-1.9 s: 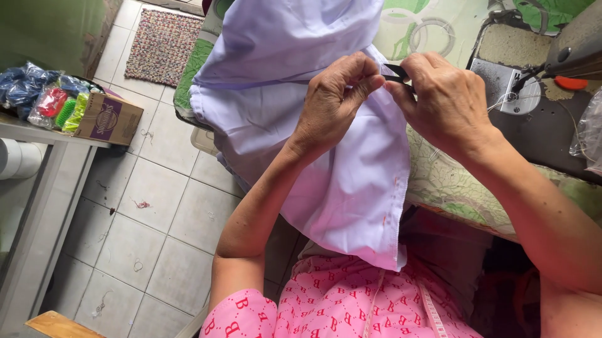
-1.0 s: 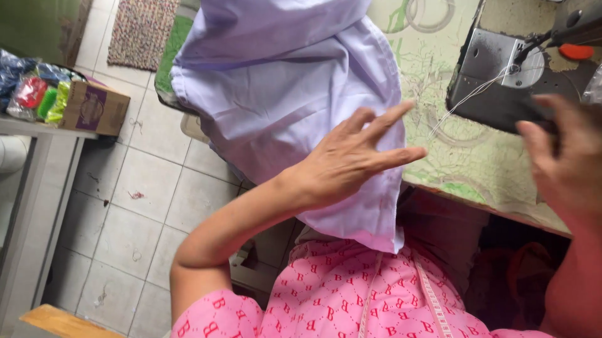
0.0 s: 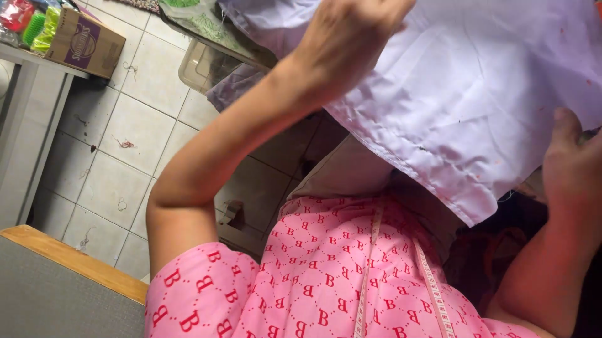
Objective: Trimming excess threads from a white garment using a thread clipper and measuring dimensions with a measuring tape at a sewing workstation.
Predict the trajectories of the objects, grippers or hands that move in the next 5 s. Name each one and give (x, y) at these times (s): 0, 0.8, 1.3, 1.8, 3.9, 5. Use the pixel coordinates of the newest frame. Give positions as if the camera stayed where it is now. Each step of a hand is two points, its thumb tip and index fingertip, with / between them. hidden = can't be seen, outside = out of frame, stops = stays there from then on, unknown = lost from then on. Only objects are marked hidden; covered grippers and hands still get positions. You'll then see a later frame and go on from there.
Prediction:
white garment: (451, 94) (427, 77) (419, 56) (502, 41) hidden (373, 37)
left hand: (397, 24)/(387, 27) (368, 123)/(370, 96) (363, 115)/(367, 110) outside unknown

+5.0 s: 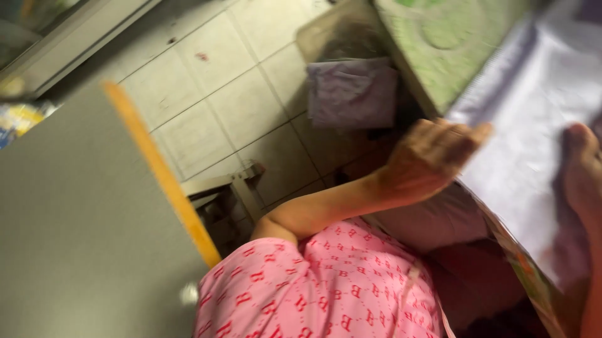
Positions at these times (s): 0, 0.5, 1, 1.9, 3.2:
white garment: (531, 131) (478, 159) (541, 125) (588, 148) (580, 167)
pink measuring tape: (408, 291) (408, 291) (408, 291) (408, 291) (471, 265)
left hand: (470, 141)/(490, 128) (439, 118)/(457, 104) (394, 138)/(424, 137) (496, 155)/(537, 80) (448, 215)/(450, 220)

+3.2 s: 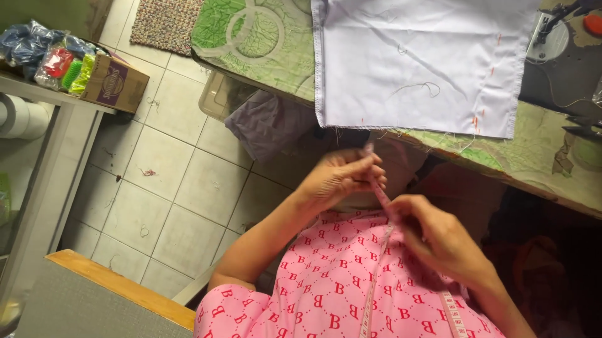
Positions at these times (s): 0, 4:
left hand: (369, 162)/(377, 163) (302, 204)/(301, 200)

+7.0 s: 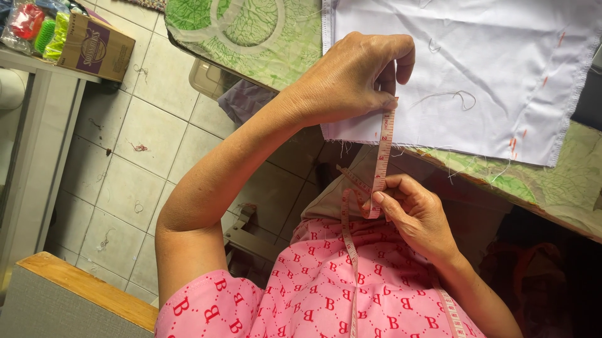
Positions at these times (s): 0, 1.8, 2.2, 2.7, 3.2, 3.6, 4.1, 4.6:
pink measuring tape: (383, 164) (398, 150) (394, 142) (397, 149) (395, 145) (385, 142) (468, 150) (484, 167)
orange tailor's chalk: hidden hidden (416, 85) (386, 78) (423, 70) (587, 160) (509, 205) (517, 223)
left hand: (383, 104)/(397, 82) (434, 161)/(398, 107) (431, 155)/(393, 102) (426, 150)/(393, 103) (430, 144)/(393, 100) (386, 108)/(383, 100) (493, 99)/(495, 93) (494, 110)/(501, 98)

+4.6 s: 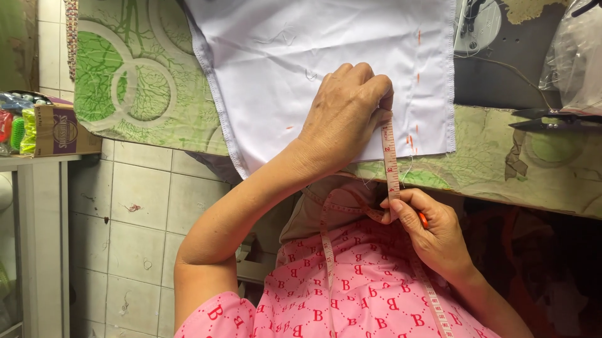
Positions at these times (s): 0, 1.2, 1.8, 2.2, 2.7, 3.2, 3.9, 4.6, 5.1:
pink measuring tape: (391, 169) (395, 169) (393, 169) (390, 165) (387, 160) (389, 160) (391, 178) (336, 131) (312, 138)
orange tailor's chalk: (422, 220) (425, 216) (420, 217) (493, 208) (394, 101) (463, 61) (538, 18) stops
left hand: (384, 115)/(380, 106) (383, 118)/(381, 130) (389, 132)/(387, 120) (380, 128)/(387, 112) (373, 133)/(383, 112) (371, 132)/(380, 114) (383, 115)/(388, 116) (252, 150)/(233, 152) (238, 149)/(213, 146)
right hand: (395, 202)/(384, 207) (396, 205)/(385, 212) (395, 204)/(383, 212) (453, 207)/(442, 187) (406, 104)/(396, 94) (395, 104)/(383, 103) unknown

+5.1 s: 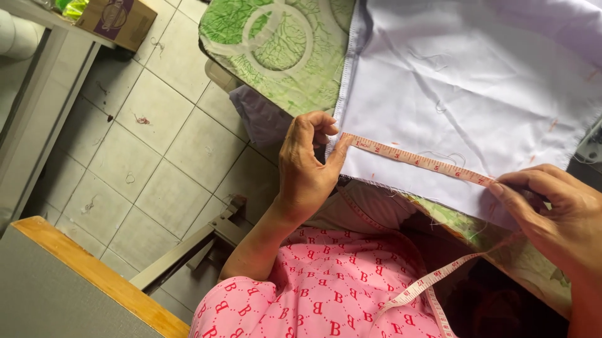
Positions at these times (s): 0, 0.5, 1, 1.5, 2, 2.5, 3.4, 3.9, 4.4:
pink measuring tape: (419, 161) (425, 157) (438, 157) (440, 157) (432, 162) (426, 162) (440, 156) (419, 161) (417, 160)
left hand: (348, 137)/(332, 124) (347, 131)/(336, 125) (352, 126)/(341, 115) (351, 124)/(340, 116) (348, 127)/(336, 117) (345, 128)/(335, 117) (364, 112)/(368, 108) (523, 200)/(536, 168) (496, 204)/(515, 193)
right hand: (495, 185)/(495, 184) (505, 178)/(503, 179) (520, 183)/(524, 178) (521, 181)/(522, 179) (515, 188)/(519, 185) (513, 191)/(518, 186) (518, 195)/(495, 178) (500, 193)/(482, 178) (510, 199)/(495, 179)

